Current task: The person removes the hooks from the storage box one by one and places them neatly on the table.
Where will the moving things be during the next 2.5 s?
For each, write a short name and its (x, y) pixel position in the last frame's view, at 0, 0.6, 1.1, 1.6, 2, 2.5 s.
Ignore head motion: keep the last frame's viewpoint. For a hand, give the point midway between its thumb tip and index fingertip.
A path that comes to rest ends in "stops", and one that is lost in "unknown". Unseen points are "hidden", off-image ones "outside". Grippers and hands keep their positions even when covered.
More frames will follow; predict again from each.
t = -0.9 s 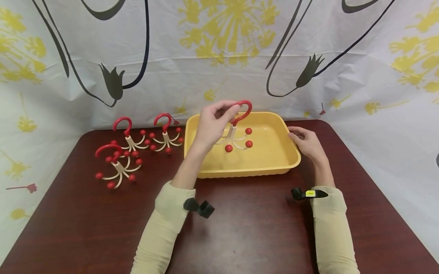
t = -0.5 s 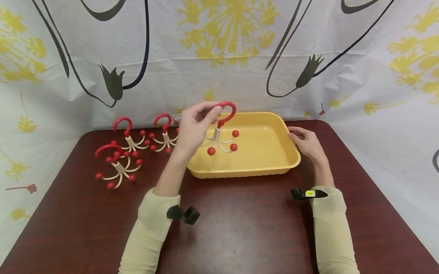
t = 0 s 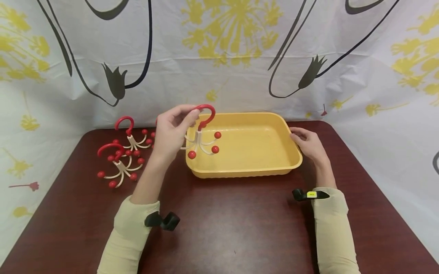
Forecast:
red and cream multi-prong hook: (198, 135) (177, 139) (165, 144) (163, 151) (164, 154) (168, 158)
left hand: (204, 111) (176, 117) (162, 124) (160, 132) (162, 137) (166, 142)

